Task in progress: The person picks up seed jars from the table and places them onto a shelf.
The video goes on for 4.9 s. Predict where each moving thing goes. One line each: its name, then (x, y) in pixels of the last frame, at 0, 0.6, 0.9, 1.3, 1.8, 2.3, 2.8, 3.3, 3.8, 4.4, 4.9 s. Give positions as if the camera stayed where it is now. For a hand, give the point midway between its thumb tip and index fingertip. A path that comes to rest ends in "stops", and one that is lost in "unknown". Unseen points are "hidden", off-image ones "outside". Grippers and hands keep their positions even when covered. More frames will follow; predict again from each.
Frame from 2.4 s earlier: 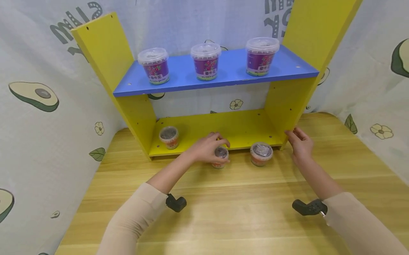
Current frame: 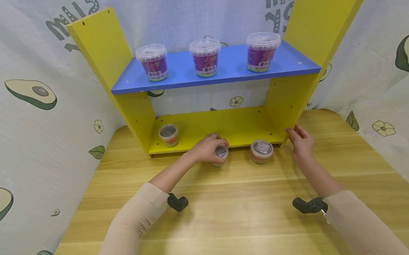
small seed jar with orange label: (219, 155) (219, 149) (219, 150) (217, 143) (216, 137) (214, 134) (212, 133) stops
left hand: (235, 156) (235, 151) (234, 150) (233, 143) (231, 138) (229, 133) (226, 132) (226, 132) (227, 130) (233, 122) (233, 127)

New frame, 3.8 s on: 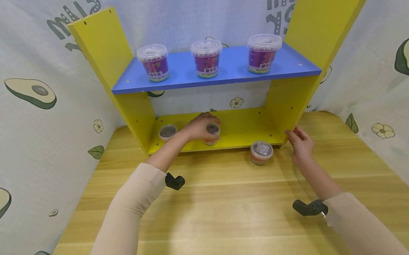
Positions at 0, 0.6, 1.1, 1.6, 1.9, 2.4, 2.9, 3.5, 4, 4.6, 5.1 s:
left hand: (228, 132) (234, 123) (233, 128) (232, 141) (232, 145) (235, 153) (238, 154) (256, 151) (260, 150) (275, 151) (279, 150)

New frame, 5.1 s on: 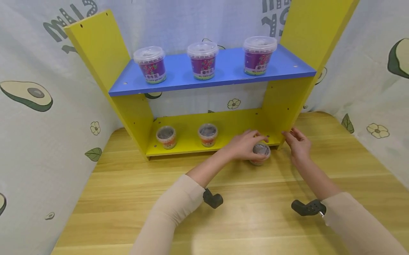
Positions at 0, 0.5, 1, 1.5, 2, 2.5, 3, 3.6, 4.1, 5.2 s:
small seed jar with orange label: (259, 154) (260, 154) (261, 154) (260, 153) (260, 154) (261, 151) (260, 149) (258, 137) (255, 131) (255, 131)
left hand: (276, 150) (275, 153) (277, 154) (277, 154) (276, 154) (277, 151) (275, 149) (275, 136) (271, 130) (272, 129)

